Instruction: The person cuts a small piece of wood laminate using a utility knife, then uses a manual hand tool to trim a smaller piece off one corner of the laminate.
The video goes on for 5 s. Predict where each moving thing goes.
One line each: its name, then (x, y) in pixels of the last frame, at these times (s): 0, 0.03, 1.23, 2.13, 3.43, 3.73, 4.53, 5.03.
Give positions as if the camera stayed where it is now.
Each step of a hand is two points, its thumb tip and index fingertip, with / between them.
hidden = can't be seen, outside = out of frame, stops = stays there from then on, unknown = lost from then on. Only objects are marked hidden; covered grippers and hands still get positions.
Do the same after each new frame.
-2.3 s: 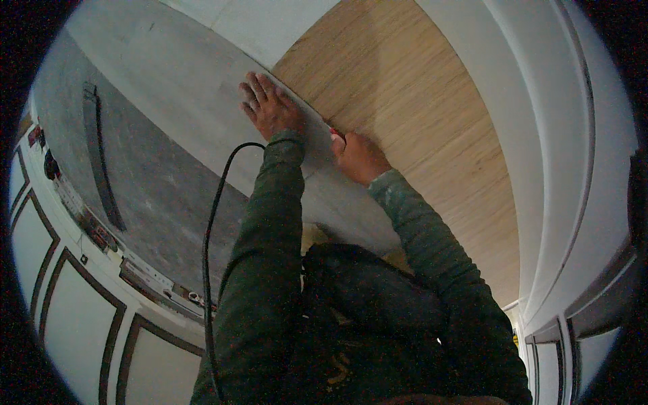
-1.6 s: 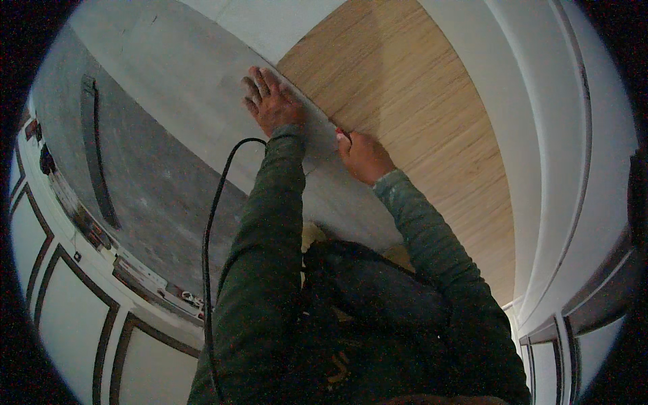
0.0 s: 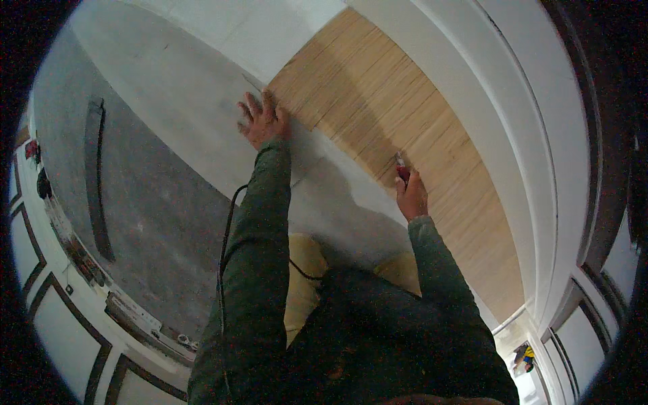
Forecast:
red utility knife: (403, 170) (406, 171) (422, 194) stops
wood-grain laminate piece: (324, 68) (324, 68) (308, 91) (510, 334) outside outside outside outside
pliers with dark teal handles: hidden hidden (459, 328) (441, 305) (479, 329) (468, 331) (463, 346) (464, 334)
thin wood laminate strip: hidden hidden (477, 317) (462, 304) (462, 343) stops
left hand: (280, 110)/(265, 92) (279, 113)/(265, 95) (271, 125)/(259, 112) (328, 236)/(353, 206) outside/(458, 395) (412, 397)/(424, 379) (408, 385)/(422, 371) (407, 384)/(419, 369)
right hand: (399, 179)/(408, 173) (400, 178)/(408, 173) (413, 315)/(414, 316) (428, 306)/(431, 310) (455, 347)/(467, 334) (444, 354)/(468, 337) (440, 365)/(464, 353) (446, 354)/(463, 343)

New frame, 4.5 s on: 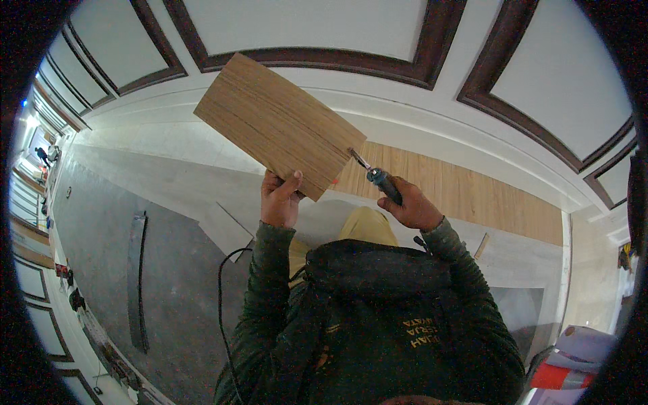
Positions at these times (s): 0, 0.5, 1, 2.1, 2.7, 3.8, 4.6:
wood-grain laminate piece: (280, 125) (280, 127) (278, 128) (276, 127) (285, 138) (271, 137) (276, 132)
pliers with dark teal handles: (378, 177) (378, 179) (380, 176) (378, 173) (375, 179) (364, 178) (367, 178)
left hand: (297, 174)/(287, 155) (295, 173)/(285, 156) (296, 175)/(287, 158) (291, 174)/(282, 158) (278, 170)/(282, 164) (276, 173)/(277, 164) (277, 169)/(280, 157)
right hand: (380, 203)/(383, 178) (383, 199)/(386, 183) (385, 195)/(388, 184) (382, 192)/(385, 176) (379, 194)/(381, 179) (372, 196)/(370, 170) (373, 193)/(373, 177)

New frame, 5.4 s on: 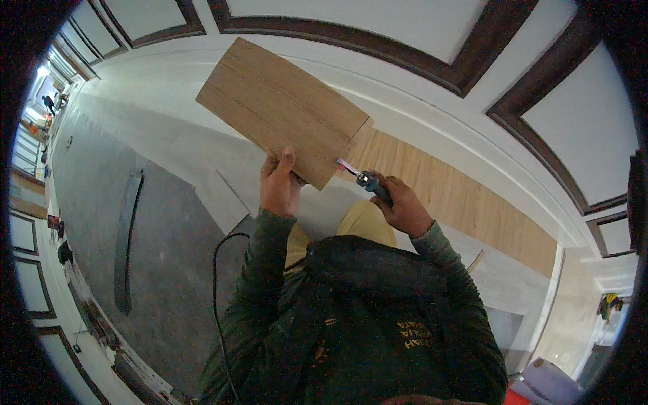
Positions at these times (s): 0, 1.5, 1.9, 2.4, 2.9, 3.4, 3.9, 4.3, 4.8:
wood-grain laminate piece: (283, 111) (280, 107) (279, 105) (335, 132) (304, 122) (335, 132) (271, 104) (257, 140) (265, 152)
pliers with dark teal handles: (367, 181) (359, 187) (361, 187) (357, 188) (372, 169) (370, 171) (366, 180) (368, 193) (431, 257)
thin wood laminate strip: hidden hidden hidden hidden hidden hidden hidden (335, 180) (421, 233)
left hand: (289, 149)/(290, 141) (294, 141)/(292, 130) (291, 138)/(292, 132) (308, 155)/(324, 153) (296, 150)/(302, 141) (309, 159)/(322, 160) (300, 158)/(296, 154) (267, 165)/(268, 160) (288, 176)/(288, 174)
right hand: (374, 202)/(374, 173) (370, 203)/(366, 179) (369, 202)/(368, 185) (362, 198)/(358, 181) (375, 186)/(374, 163) (368, 179)/(369, 166) (373, 193)/(374, 187) (370, 203)/(374, 197) (422, 260)/(427, 260)

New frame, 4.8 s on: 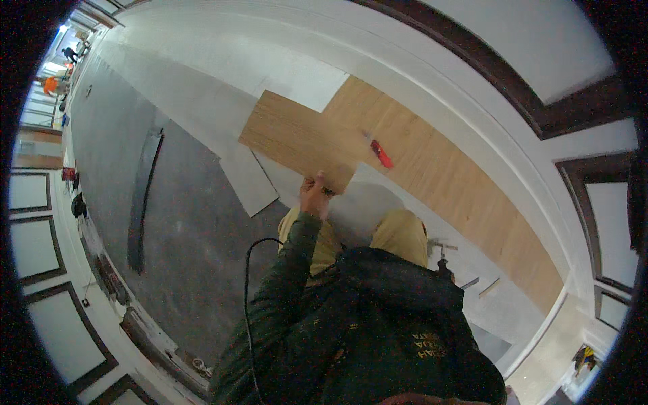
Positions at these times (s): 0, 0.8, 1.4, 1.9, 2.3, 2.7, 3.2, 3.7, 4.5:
wood-grain laminate piece: (299, 139) (311, 168) (288, 142) (301, 108) stops
pliers with dark teal handles: (443, 265) hidden hidden hidden hidden (433, 275) stops
thin wood laminate strip: (442, 244) hidden hidden (441, 259) stops
left hand: (321, 173)/(322, 167) (318, 204)/(319, 200) (250, 170)/(250, 163) (284, 136)/(282, 134) (290, 131)/(289, 136) (288, 134)/(283, 141) (309, 119)/(294, 98) (307, 120)/(296, 100) (278, 130)/(274, 118)
right hand: (435, 269)/(440, 269) (363, 166)/(360, 171) (340, 149)/(343, 144) (341, 195)/(343, 176) (339, 197)/(341, 178) (338, 195)/(339, 176) (342, 196)/(343, 177) (342, 198)/(342, 178) (343, 192)/(346, 177)

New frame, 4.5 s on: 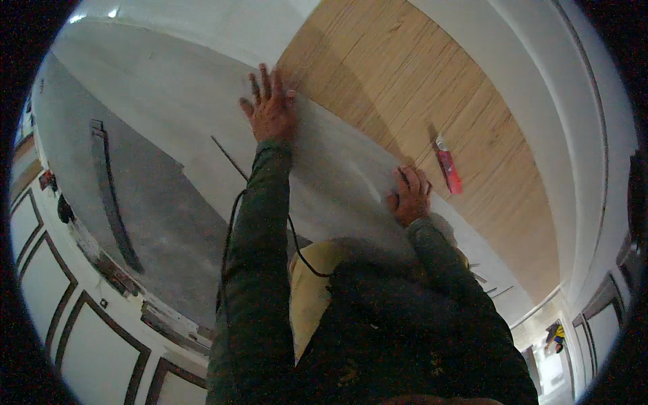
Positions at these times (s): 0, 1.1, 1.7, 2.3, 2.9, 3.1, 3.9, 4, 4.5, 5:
light grey plank offcut: (214, 177) (214, 177) (214, 177) (214, 177) (214, 177) (214, 177) (238, 176) (245, 172) (251, 168) (233, 170)
left hand: (286, 89)/(277, 68) (307, 89)/(293, 65) (295, 88)/(292, 69) (275, 92)/(266, 73) (273, 85)/(259, 72) (267, 87)/(254, 72) (251, 199)/(225, 206) (266, 202)/(240, 201) (288, 193)/(249, 202) (246, 197)/(239, 202)
right hand: (390, 192)/(397, 171) (357, 54)/(360, 30) (367, 55)/(378, 28) (338, 144)/(338, 113) (384, 216)/(386, 195) (381, 215)/(382, 193) (383, 206)/(382, 188) (389, 203)/(389, 185) (469, 257)/(472, 246) (453, 281)/(457, 276)

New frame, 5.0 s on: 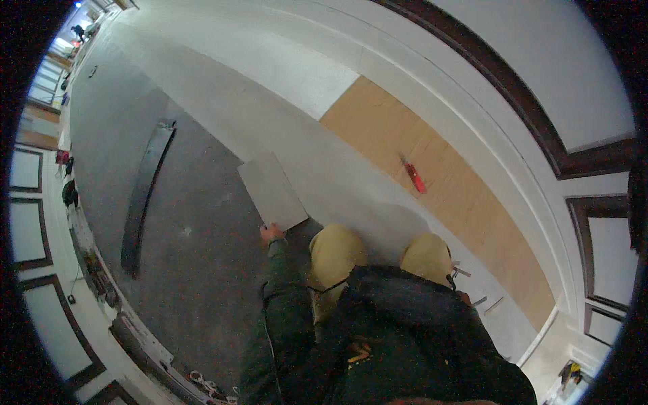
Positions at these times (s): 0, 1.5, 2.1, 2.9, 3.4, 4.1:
pliers with dark teal handles: hidden (445, 279) (433, 299) (459, 267) (373, 202) (340, 175)
light grey plank offcut: (272, 192) hidden (228, 223) (243, 237) (244, 245) (244, 224)
left hand: (274, 221)/(265, 228) (253, 226)/(245, 221) (258, 239)/(251, 235) (267, 261)/(262, 260) (268, 243)/(257, 239) (285, 168)/(271, 166)
right hand: (447, 293)/(449, 292) (431, 285)/(440, 284) (421, 305)/(420, 302) (453, 269)/(453, 270) (378, 220)/(379, 210) (315, 139)/(313, 126)

